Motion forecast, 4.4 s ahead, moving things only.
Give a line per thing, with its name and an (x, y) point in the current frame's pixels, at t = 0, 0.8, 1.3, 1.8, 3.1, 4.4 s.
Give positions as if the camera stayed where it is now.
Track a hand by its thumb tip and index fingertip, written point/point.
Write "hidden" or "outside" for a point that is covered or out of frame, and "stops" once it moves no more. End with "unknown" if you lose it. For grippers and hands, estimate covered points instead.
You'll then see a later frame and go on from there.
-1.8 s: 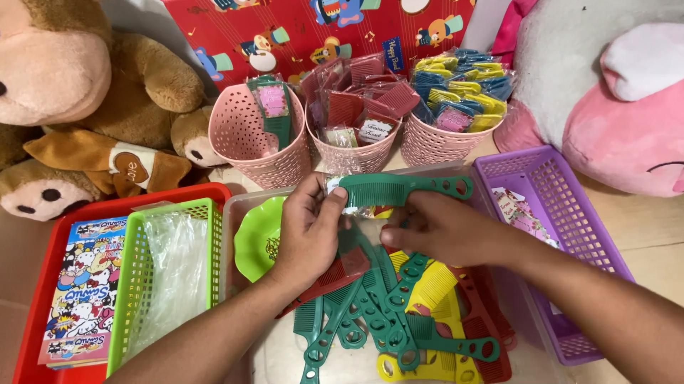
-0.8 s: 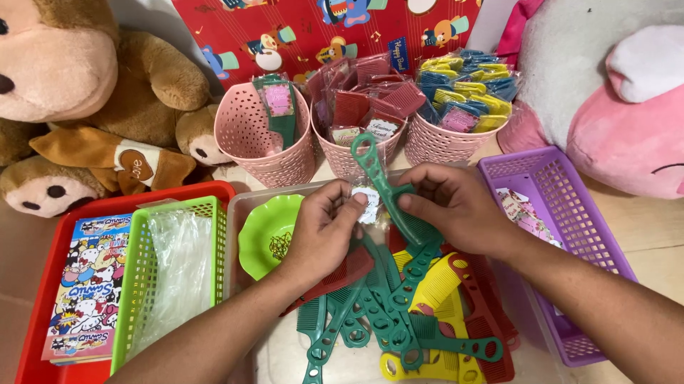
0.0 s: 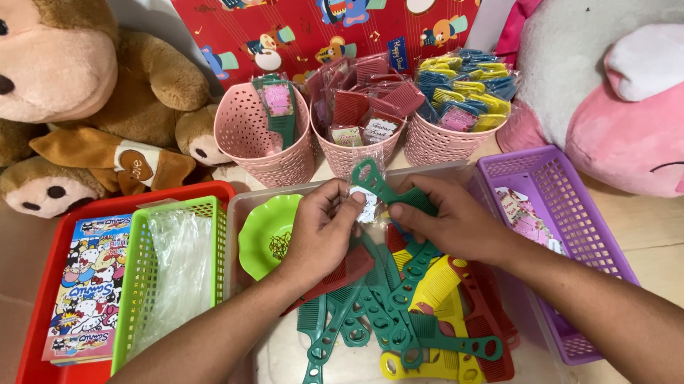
right hand: (391, 208)/(394, 215) (388, 214)/(415, 226) (382, 219)/(414, 237) (394, 211)/(406, 216) (393, 209)/(391, 202) (396, 207)/(386, 202)

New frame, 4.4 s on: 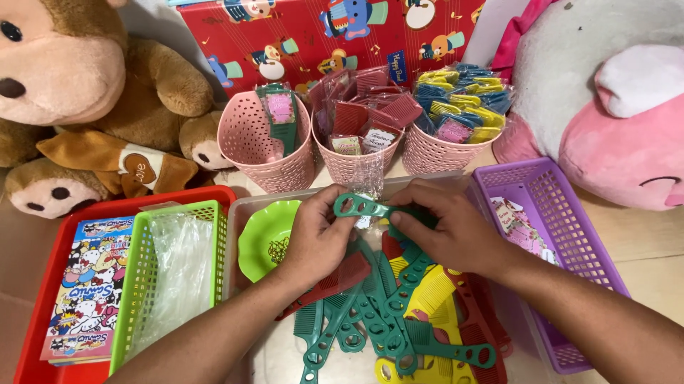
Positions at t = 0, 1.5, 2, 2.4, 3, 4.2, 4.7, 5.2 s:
right hand: (393, 216)/(383, 210) (403, 211)/(391, 205) (403, 208)/(386, 198) (399, 212)/(378, 197) (399, 227)/(389, 215) (396, 228)/(389, 209) (402, 218)/(383, 203) (400, 210)/(381, 192)

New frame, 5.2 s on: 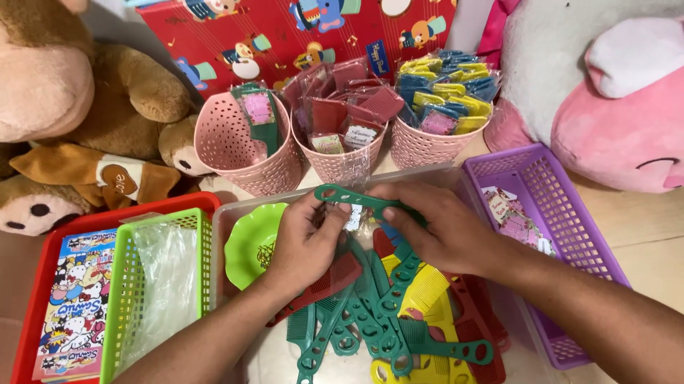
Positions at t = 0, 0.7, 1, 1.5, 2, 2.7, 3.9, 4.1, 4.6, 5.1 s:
green plastic comb: (376, 205) (378, 210) (386, 219) (380, 222) (394, 204) (388, 216) (404, 207) (403, 219) (386, 214) (392, 219)
left hand: (343, 208)/(350, 218) (346, 211)/(350, 217) (346, 205)/(348, 219) (346, 205)/(347, 220) (334, 198)/(338, 209) (348, 210)/(346, 217) (348, 211)/(349, 218) (349, 214)/(350, 220) (353, 214)/(356, 216) (348, 212)/(348, 219)
right hand: (385, 209)/(363, 191) (382, 216)/(366, 204) (375, 225)/(372, 217) (383, 227)/(365, 219) (403, 217)/(396, 186) (393, 218)/(377, 200) (399, 224)/(395, 223) (386, 229)/(409, 223) (384, 230)/(391, 215) (380, 233)/(389, 224)

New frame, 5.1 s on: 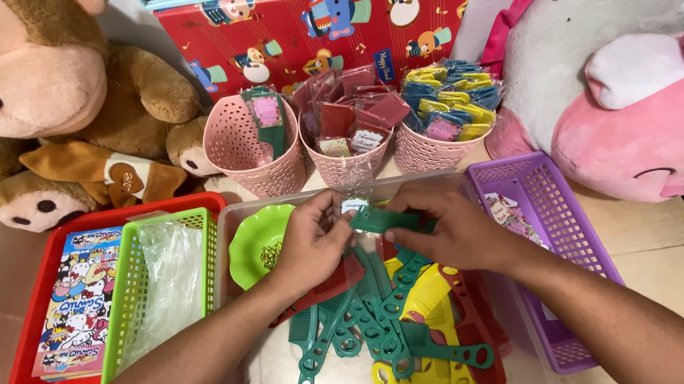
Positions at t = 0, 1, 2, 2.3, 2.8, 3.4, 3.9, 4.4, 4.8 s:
green plastic comb: (398, 222) (406, 217) (408, 220) (409, 220) (406, 207) (411, 213) (427, 223) (414, 217) (417, 215)
right hand: (386, 235)/(394, 227) (389, 222)/(380, 214) (397, 230)/(382, 207) (388, 234)/(382, 204) (393, 207)/(371, 189) (397, 220)/(395, 211) (406, 227)/(402, 224) (405, 225)/(390, 216) (412, 226)/(392, 216)

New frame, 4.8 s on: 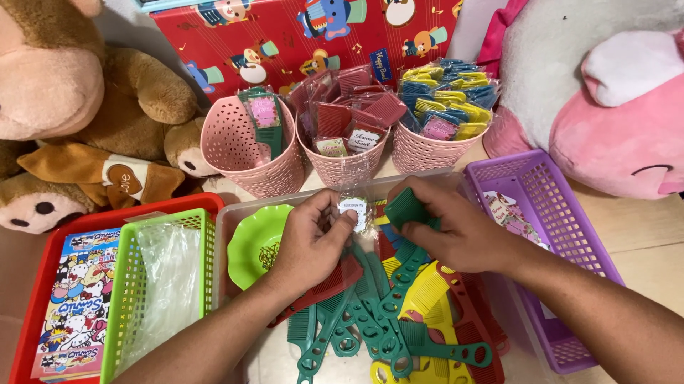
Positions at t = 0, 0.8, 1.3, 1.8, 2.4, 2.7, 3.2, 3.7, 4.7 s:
green plastic comb: (413, 213) (412, 217) (410, 227) (410, 222) (410, 216) (411, 210) (407, 221) (395, 220) (402, 197)
right hand: (408, 225)/(388, 215) (389, 221)/(375, 220) (385, 250)/(375, 215) (380, 252)/(378, 209) (387, 233)/(371, 195) (396, 223)/(378, 186) (398, 214)/(403, 197) (396, 204)/(407, 191) (405, 191)/(421, 155)

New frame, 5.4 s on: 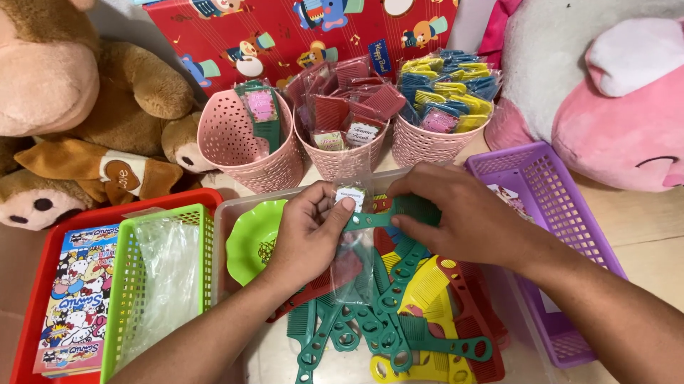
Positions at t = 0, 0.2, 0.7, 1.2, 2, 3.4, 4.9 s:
green plastic comb: (393, 214) (389, 217) (392, 209) (393, 206) (392, 206) (402, 184) (390, 208)
left hand: (349, 199)/(350, 205) (339, 195)/(342, 202) (343, 206)/(347, 203) (343, 213)/(349, 205) (339, 209)/(342, 208) (345, 205)/(350, 205) (346, 206)/(351, 204)
right hand: (398, 219)/(388, 195) (392, 234)/(383, 196) (399, 223)/(389, 190) (403, 217)/(391, 190) (403, 216)/(396, 201) (414, 194)/(389, 179) (398, 214)/(379, 208)

